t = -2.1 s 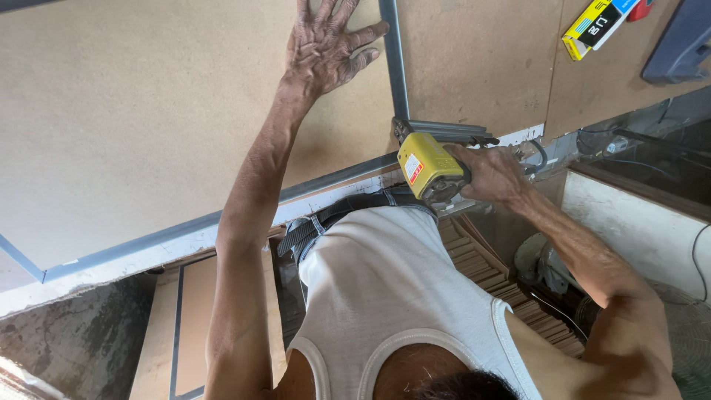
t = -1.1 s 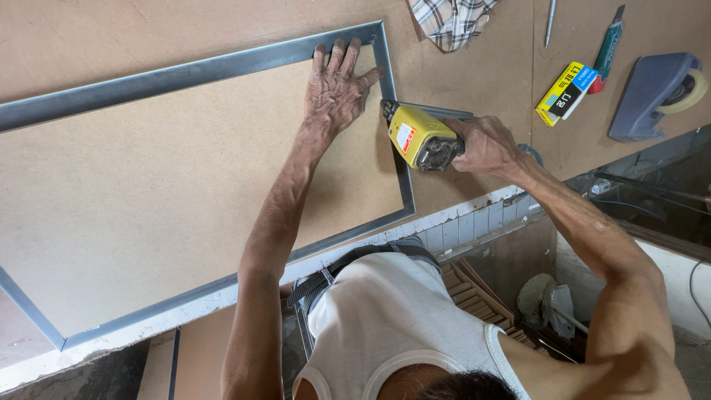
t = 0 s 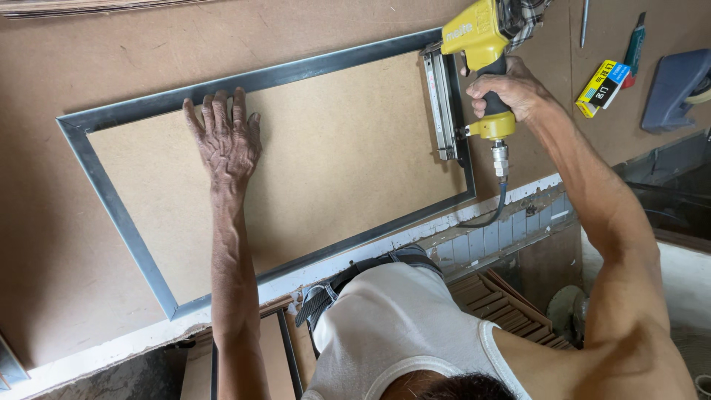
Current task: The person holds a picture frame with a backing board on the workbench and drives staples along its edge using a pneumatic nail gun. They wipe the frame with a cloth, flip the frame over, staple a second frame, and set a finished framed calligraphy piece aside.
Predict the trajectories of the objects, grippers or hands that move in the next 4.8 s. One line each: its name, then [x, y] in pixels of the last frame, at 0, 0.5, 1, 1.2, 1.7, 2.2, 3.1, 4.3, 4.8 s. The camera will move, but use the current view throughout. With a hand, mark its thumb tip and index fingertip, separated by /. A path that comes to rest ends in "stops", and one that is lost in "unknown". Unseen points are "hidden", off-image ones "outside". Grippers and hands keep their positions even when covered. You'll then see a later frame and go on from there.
yellow pneumatic nail gun: [478, 67] [466, 68] [381, 80] [374, 86] [371, 83] [248, 103] [202, 105] [110, 154] [145, 241]
picture frame with backing board: [289, 169] [290, 169] [284, 174] [284, 180] [289, 168] [293, 161] [282, 162] [242, 180] [221, 206]
left hand: [256, 116]/[236, 90] [265, 113]/[244, 86] [266, 114]/[245, 87] [266, 122]/[245, 96] [259, 114]/[236, 85] [206, 134]/[165, 92] [219, 134]/[175, 92] [169, 192]/[124, 172] [187, 266]/[156, 254]
right hand: [474, 91]/[468, 72] [460, 100]/[450, 78] [383, 115]/[371, 94] [376, 123]/[366, 102] [374, 123]/[364, 100] [262, 142]/[248, 117] [221, 149]/[211, 123] [144, 190]/[135, 169] [174, 273]/[167, 244]

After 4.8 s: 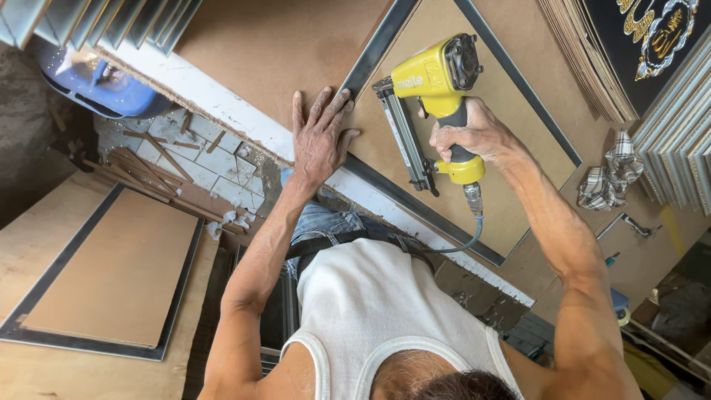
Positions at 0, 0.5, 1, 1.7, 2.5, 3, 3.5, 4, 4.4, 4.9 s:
yellow pneumatic nail gun: [439, 100] [423, 106] [428, 191] [432, 217] [531, 273] [557, 291] [586, 321] [601, 321] [596, 313] [635, 290]
picture frame with backing board: [455, 128] [446, 131] [448, 129] [458, 151] [445, 165] [452, 157] [456, 144] [456, 146] [464, 147] [455, 144]
left hand: [358, 133]/[349, 102] [353, 129]/[350, 102] [355, 161]/[362, 131] [347, 164]/[360, 139] [420, 215]/[435, 195] [422, 216]/[441, 194] [449, 239]/[477, 224] [449, 239]/[480, 227] [459, 244]/[484, 222] [428, 78]/[396, 29]
right hand: [437, 138]/[428, 114] [427, 141]/[419, 117] [424, 219]/[416, 193] [418, 243]/[414, 220] [456, 280]/[454, 270] [474, 288]/[472, 280] [494, 308]/[493, 292] [500, 309]/[498, 292] [519, 305]/[519, 290] [538, 226]/[546, 224]

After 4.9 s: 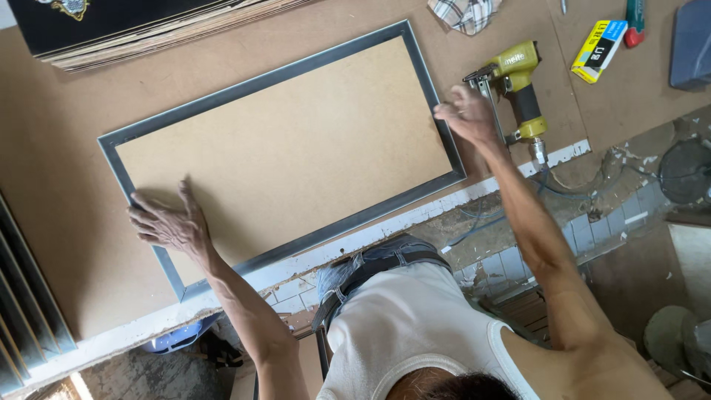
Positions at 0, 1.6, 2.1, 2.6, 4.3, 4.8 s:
picture frame with backing board: [289, 156] outside hidden hidden hidden hidden
picture frame with glass pane: hidden hidden hidden hidden outside [248, 170]
left hand: [183, 176]/[128, 189] outside [380, 19]/outside [223, 223]/[223, 211] outside [93, 251]/[54, 217]

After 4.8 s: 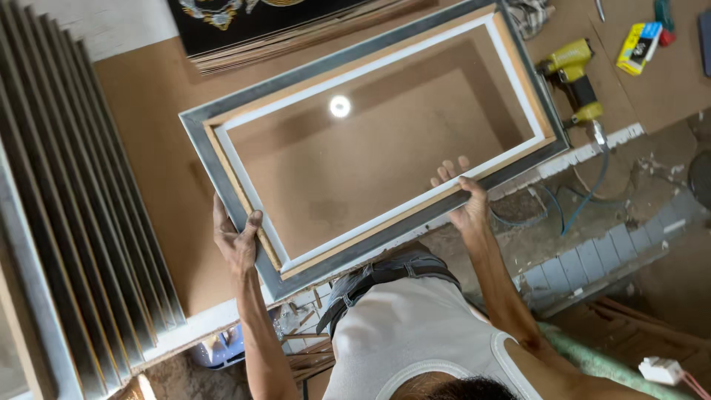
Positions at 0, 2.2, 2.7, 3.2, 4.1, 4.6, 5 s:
picture frame with glass pane: [378, 144] [398, 149] [398, 149] [398, 149] [393, 153] [397, 149] [393, 153]
plaid cloth: [529, 16] [529, 16] [529, 16] [529, 16] [506, 33] [492, 43] [453, 135]
stack of black calligraphy panels: [294, 24] [232, 36] [182, 11] [165, 3] [311, 40] stops
left hand: [259, 211]/[222, 186] [192, 78]/[183, 82] [171, 95]/[168, 101] [150, 111]/[156, 118] [267, 214]/[260, 207] [268, 207]/[254, 204] [257, 185]/[255, 173]
right hand: [460, 184]/[463, 161] outside unknown

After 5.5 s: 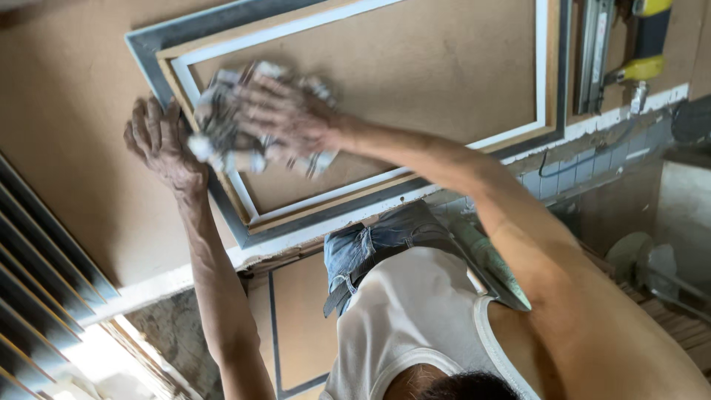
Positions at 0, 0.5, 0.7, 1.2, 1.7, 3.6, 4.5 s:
picture frame with glass pane: [361, 94] [357, 93] [355, 87] [386, 90] [364, 108] [384, 119] [384, 119]
plaid cloth: [250, 120] [457, 90] [477, 76] [248, 104] [395, 77] outside outside
black calligraphy panel with tan back: hidden hidden hidden hidden hidden outside [176, 83]
left hand: [185, 127]/[174, 104] [172, 121]/[168, 103] [173, 121]/[170, 105] [178, 122]/[172, 105] [174, 120]/[171, 100] outside [93, 266]/[91, 226]
right hand: [274, 153]/[247, 119] [443, 112]/[475, 85] [471, 105]/[502, 68] [268, 137]/[244, 86] [392, 118]/[414, 69] outside outside

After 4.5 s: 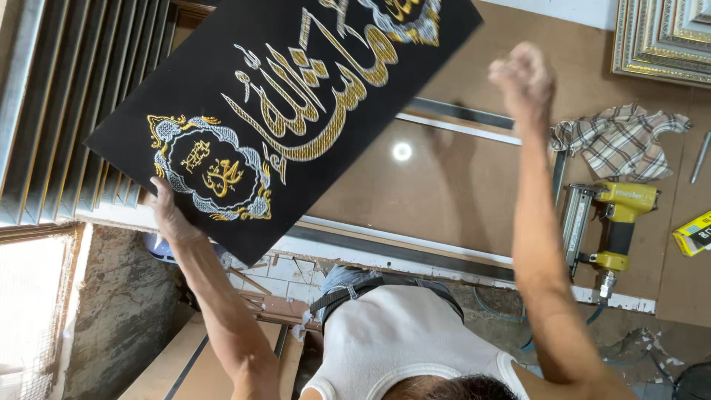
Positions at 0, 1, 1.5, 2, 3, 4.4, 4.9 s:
black calligraphy panel with tan back: [289, 111] [422, 158] [411, 169] [412, 176] [372, 188] [391, 186] [391, 180]
left hand: [159, 175]/[174, 157] [244, 162]/[237, 135] [282, 177]/[272, 157] [282, 173]/[269, 153] [267, 184]/[248, 160] [295, 113]/[295, 96] [288, 117]/[290, 101]
right hand: [490, 72]/[503, 61] [584, 225]/[597, 201] [538, 242]/[553, 224] [531, 239]/[549, 221] [502, 279]/[531, 238] unknown

